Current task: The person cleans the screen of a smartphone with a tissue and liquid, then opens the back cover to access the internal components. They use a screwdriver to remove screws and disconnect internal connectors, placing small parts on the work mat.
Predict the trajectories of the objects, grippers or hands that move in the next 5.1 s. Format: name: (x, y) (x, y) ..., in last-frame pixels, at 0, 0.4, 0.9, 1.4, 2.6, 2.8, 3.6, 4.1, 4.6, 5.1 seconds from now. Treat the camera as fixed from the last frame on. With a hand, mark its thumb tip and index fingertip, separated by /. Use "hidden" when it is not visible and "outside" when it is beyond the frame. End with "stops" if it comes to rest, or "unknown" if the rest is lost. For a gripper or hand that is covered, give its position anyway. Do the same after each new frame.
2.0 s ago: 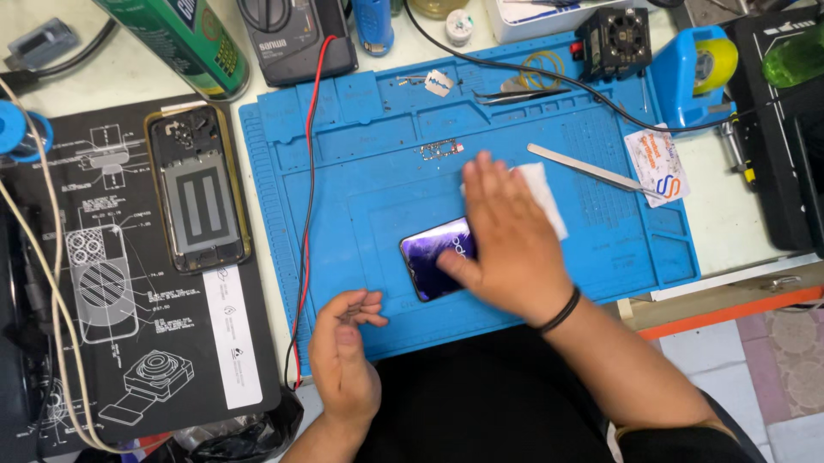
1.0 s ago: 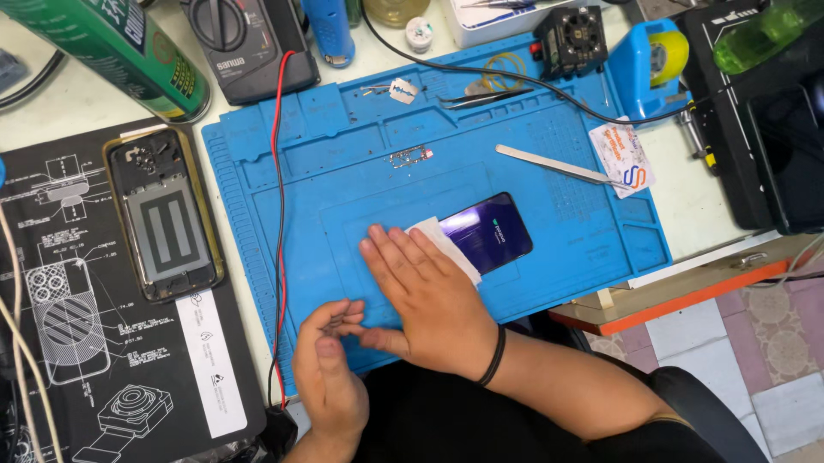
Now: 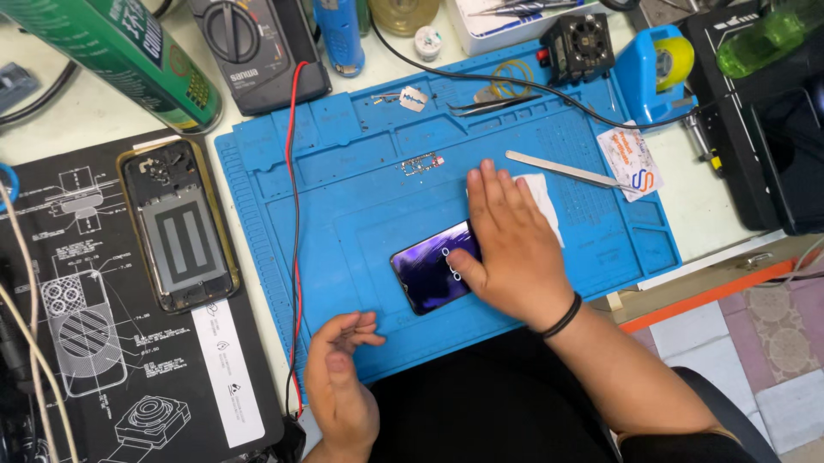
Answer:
black Oppo smartphone: (458, 260) (458, 260) (458, 260) (458, 260) (458, 260) (458, 260) (458, 260) (458, 260) (482, 255) (465, 221)
white tissue: (533, 211) (529, 208) (452, 254) (467, 222) (501, 203) (465, 246) (502, 357) (671, 50) (672, 68) (672, 68)
left hand: (337, 354)/(356, 314) (338, 356)/(358, 315) (350, 350)/(366, 313) (354, 352)/(366, 310) (335, 363)/(360, 315) (342, 361)/(366, 310) (333, 358)/(356, 312) (347, 347)/(363, 310) (361, 342)/(374, 307) (413, 303)/(420, 267)
right hand: (434, 270)/(454, 187) (433, 273)/(451, 190) (382, 316)/(394, 221) (380, 317)/(387, 226) (425, 291)/(413, 203) (406, 330)/(392, 238) (494, 349)/(446, 318) outside (514, 288)/(467, 215) (464, 282)/(479, 201)

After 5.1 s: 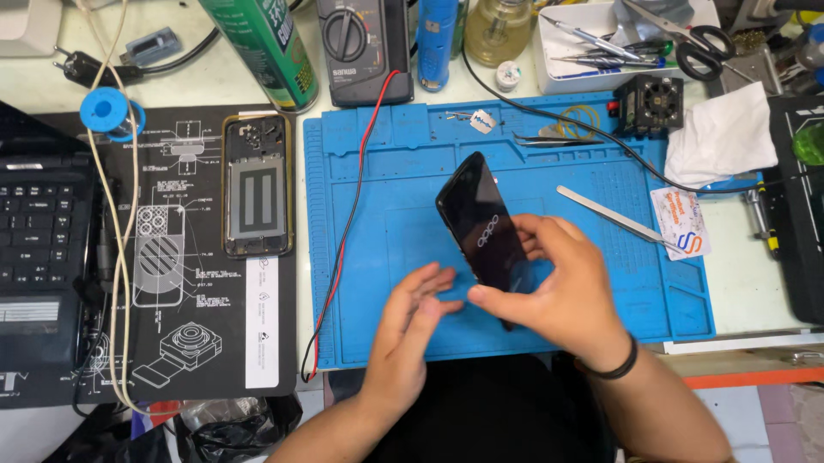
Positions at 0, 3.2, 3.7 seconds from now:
black Oppo smartphone: (485, 234) (532, 214) (520, 207)
left hand: (422, 301)/(437, 271) outside outside
right hand: (473, 293)/(504, 222) (535, 235)/(526, 218) (508, 234)/(500, 217)

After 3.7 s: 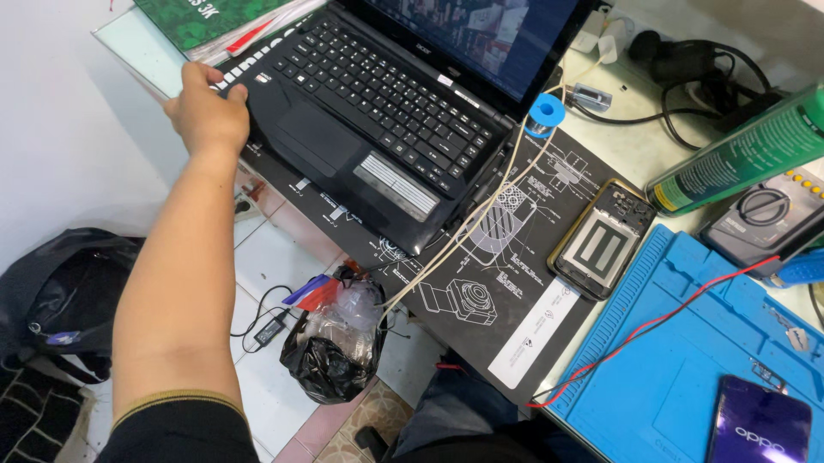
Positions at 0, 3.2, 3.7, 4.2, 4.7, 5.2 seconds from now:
black Oppo smartphone: (760, 428) outside (752, 458) (775, 453) (734, 452) outside
right hand: (716, 435)/(709, 412) outside outside outside outside/(795, 455) outside/(752, 456)

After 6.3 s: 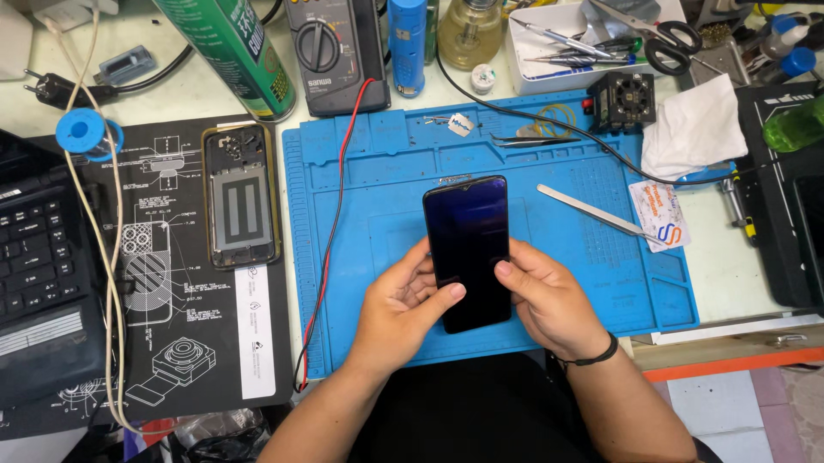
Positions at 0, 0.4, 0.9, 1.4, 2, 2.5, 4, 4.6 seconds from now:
black Oppo smartphone: (470, 255) (471, 252) (462, 257) (463, 267) (467, 270) (469, 269) (445, 293) (439, 285)
left hand: (458, 291)/(444, 229) (459, 294)/(445, 228) (483, 310)/(444, 217) (495, 333)/(454, 221) (499, 336)/(452, 220) (501, 335)/(452, 221) (415, 312)/(485, 290) (432, 292)/(454, 264)
right hand: (501, 266)/(476, 239) (506, 270)/(481, 242) (495, 290)/(484, 242) (502, 285)/(497, 250) (506, 287)/(503, 254) (508, 288)/(505, 256) (496, 279)/(489, 239) (470, 278)/(469, 263)

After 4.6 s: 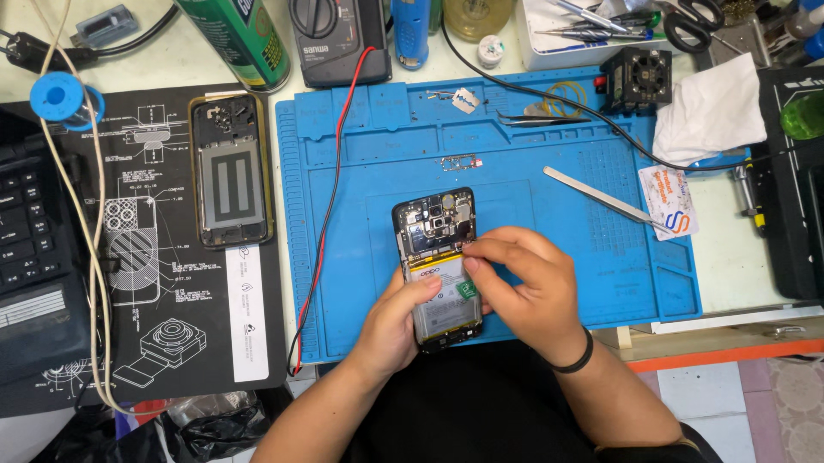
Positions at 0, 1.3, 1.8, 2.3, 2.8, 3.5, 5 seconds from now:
black Oppo smartphone: (439, 270) (492, 257) stops
silver precision screwdriver: (744, 192) (744, 192) (735, 183) (722, 247) (487, 214) (461, 219) (446, 222)
left hand: (431, 277)/(454, 248) (432, 302)/(404, 223) (434, 303)/(409, 229) (466, 316)/(441, 241) (486, 322)/(452, 242) stops
right hand: (471, 264)/(470, 248) (640, 210)/(640, 202) (737, 201)/(748, 197) (779, 267)/(774, 255) (506, 213)/(513, 204) (486, 222)/(490, 211) (463, 231)/(440, 203)

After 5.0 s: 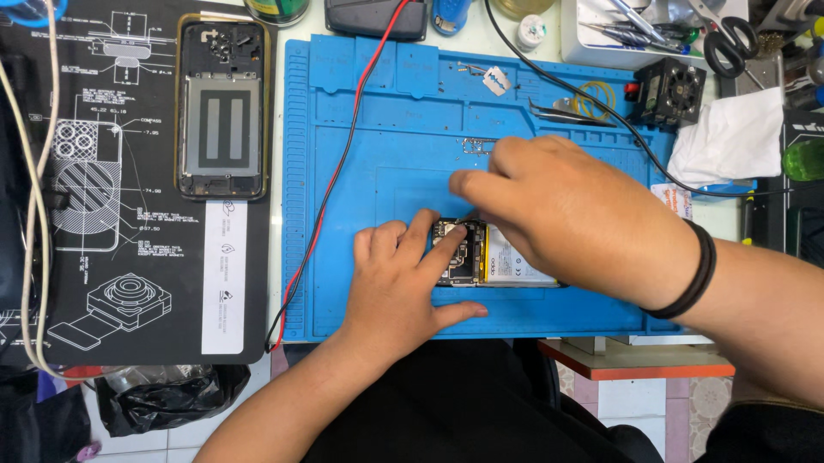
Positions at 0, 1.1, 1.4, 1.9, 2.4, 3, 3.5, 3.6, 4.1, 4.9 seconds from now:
silver precision screwdriver: (471, 212) (555, 227) (574, 213) (609, 222) (540, 243) (550, 216) (513, 197) (507, 197) (486, 194) (486, 194)
left hand: (483, 318)/(458, 231) (459, 249)/(455, 240) (417, 160)/(411, 159) (406, 189)/(399, 155) (455, 296)/(420, 195) (448, 293)/(421, 198) (448, 293)/(422, 200) (449, 293)/(422, 200) (449, 293)/(422, 200) (449, 293)/(410, 196)
right hand: (485, 224)/(466, 191) (563, 231)/(567, 210) (578, 216)/(585, 200) (594, 221)/(607, 209) (539, 248)/(553, 230) (585, 228)/(580, 211) (534, 206)/(525, 192) (526, 207)/(518, 193) (504, 253)/(483, 242) (487, 245)/(473, 234)

